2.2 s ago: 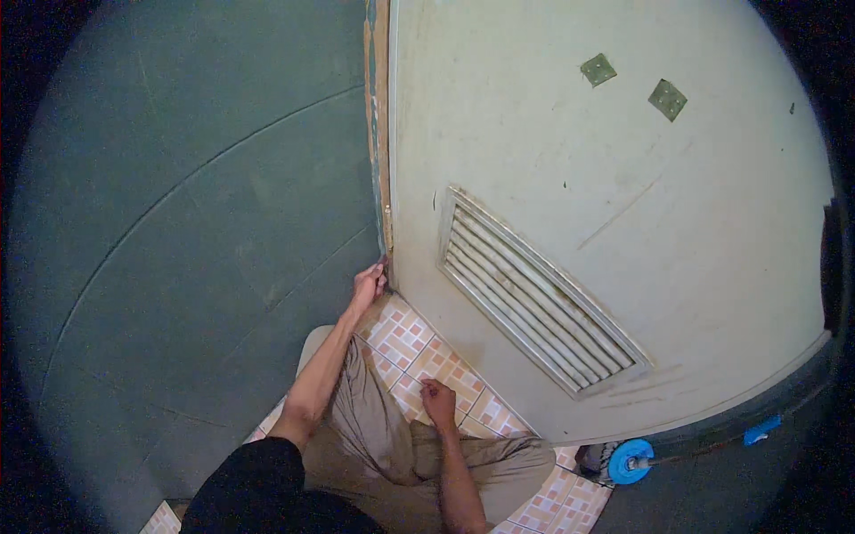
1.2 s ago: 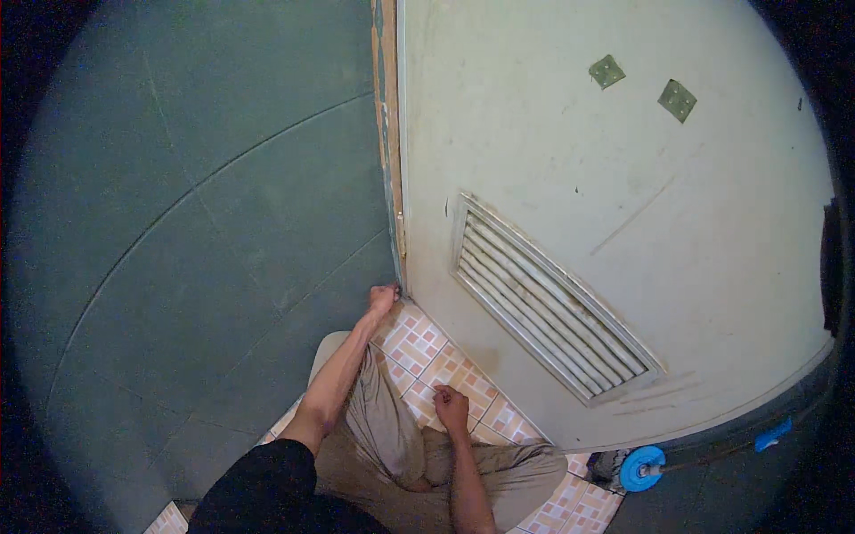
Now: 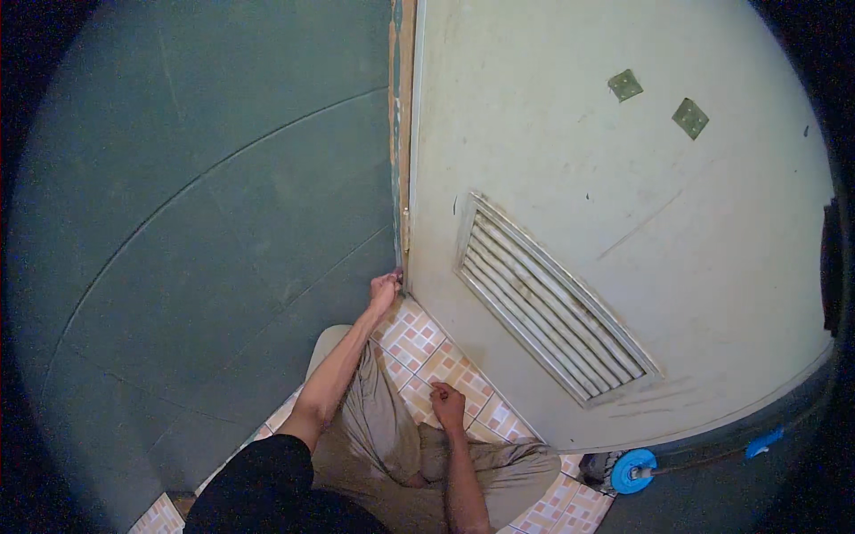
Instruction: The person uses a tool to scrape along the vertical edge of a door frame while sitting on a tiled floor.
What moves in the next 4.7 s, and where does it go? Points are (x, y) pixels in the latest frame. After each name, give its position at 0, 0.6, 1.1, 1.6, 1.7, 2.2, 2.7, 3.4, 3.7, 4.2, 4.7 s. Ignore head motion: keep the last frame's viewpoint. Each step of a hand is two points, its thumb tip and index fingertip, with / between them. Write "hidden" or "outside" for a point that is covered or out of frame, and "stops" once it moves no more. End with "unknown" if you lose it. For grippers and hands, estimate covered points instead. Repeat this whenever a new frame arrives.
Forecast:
left hand: (391, 271)/(399, 275) (387, 266)/(396, 270) (389, 272)/(395, 274) (392, 271)/(397, 273) (386, 271)/(391, 269) (390, 269)/(393, 266) (376, 274)/(380, 282) (388, 277)/(393, 287) (389, 264)/(401, 268) (391, 271)/(399, 275) (388, 273)/(391, 282)
right hand: (434, 390)/(433, 384) (429, 390)/(429, 384) (429, 390)/(427, 383) (409, 408)/(408, 388) (403, 403)/(407, 380) (405, 399)/(412, 374) (410, 398)/(408, 379) stops

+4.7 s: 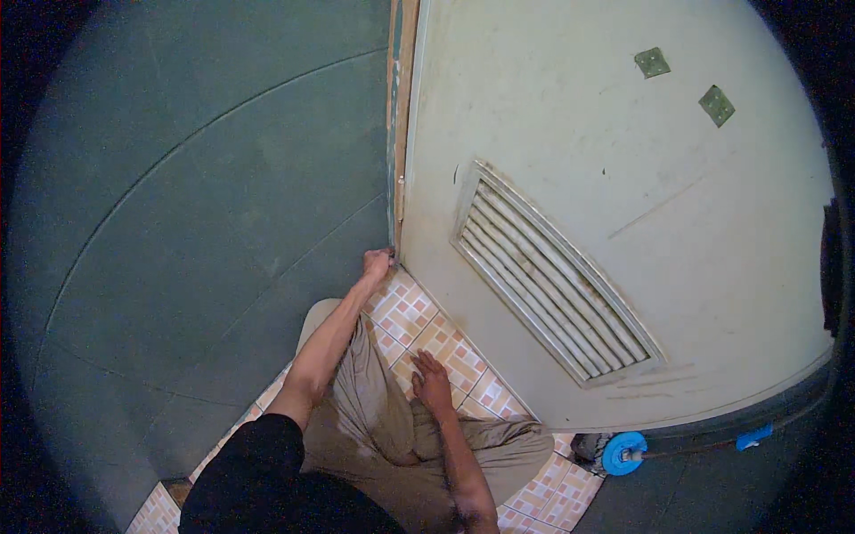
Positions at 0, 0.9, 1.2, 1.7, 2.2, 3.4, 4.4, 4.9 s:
left hand: (388, 246)/(392, 255) (390, 242)/(394, 250) (390, 249)/(397, 251) (389, 238)/(399, 244) (392, 246)/(398, 244) (381, 240)/(387, 238) (387, 239)/(395, 250) (388, 238)/(397, 247)
right hand: (414, 374)/(413, 357) (417, 375)/(415, 357) (418, 374)/(416, 357) (417, 374)/(415, 357) (419, 375)/(417, 357) (432, 370)/(436, 349) (551, 400)/(565, 386) (551, 404)/(566, 392)

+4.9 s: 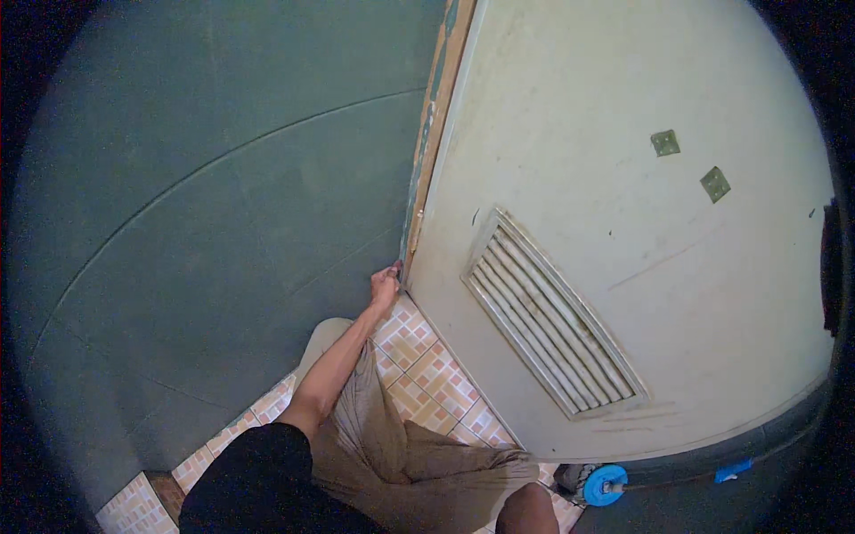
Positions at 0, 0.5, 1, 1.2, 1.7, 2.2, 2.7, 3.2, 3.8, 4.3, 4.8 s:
right hand: (541, 431)/(556, 420) (545, 435)/(561, 423) (544, 433)/(560, 423) (540, 433)/(556, 423) (530, 440)/(545, 432) (408, 409)/(409, 406) (419, 414)/(421, 412) stops

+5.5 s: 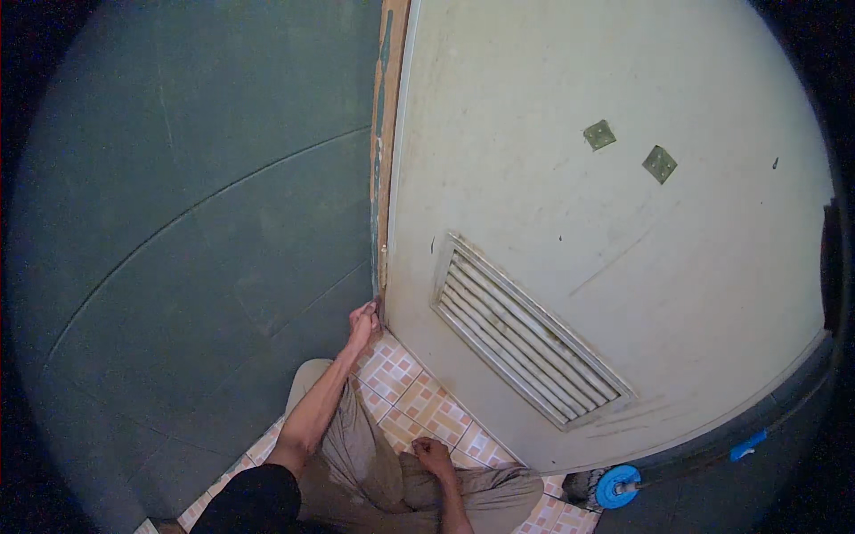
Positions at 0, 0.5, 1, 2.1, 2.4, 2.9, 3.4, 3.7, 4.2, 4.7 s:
small reddish sandpaper piece: (375, 304) (375, 291) (363, 307) (349, 332) (364, 320) (368, 302) (366, 314) (374, 306) (378, 312) (377, 297)
left hand: (371, 302)/(379, 313) (368, 283)/(377, 287) (359, 310)/(362, 320) (346, 333)/(347, 331) (359, 323)/(359, 332) (361, 294)/(369, 306) (359, 310)/(364, 316) (374, 308)/(378, 319) (377, 309)/(384, 318) (375, 302)/(376, 292)
right hand: (412, 444)/(414, 443) (412, 442)/(412, 441) (412, 443)/(414, 442) (407, 441)/(410, 441) (411, 442)/(414, 442) (411, 441)/(412, 440) (409, 443)/(408, 441) (421, 447)/(421, 445) (426, 447)/(426, 448) (404, 383)/(408, 381)

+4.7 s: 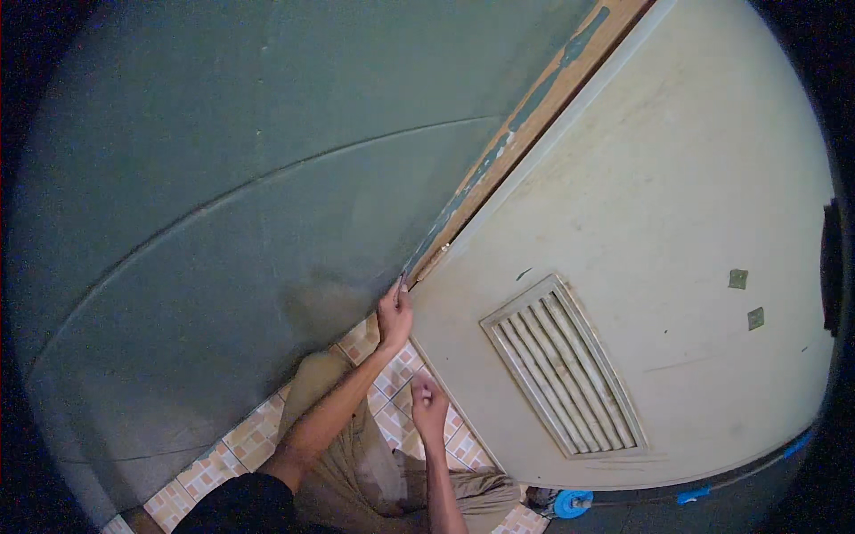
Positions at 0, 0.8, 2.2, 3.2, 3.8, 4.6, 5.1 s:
small reddish sandpaper piece: (402, 282) (412, 261) (411, 296) (411, 269) (417, 269) (400, 281) (399, 282)
left hand: (401, 288)/(401, 275) (417, 408)/(419, 397) (407, 312)/(411, 320) (408, 278)/(409, 273) (412, 281)/(412, 270) (404, 288)/(399, 286) (405, 291)/(398, 277)
right hand: (414, 382)/(415, 378) (407, 268)/(408, 271) (415, 297)/(406, 305) (400, 429)/(406, 428) stops

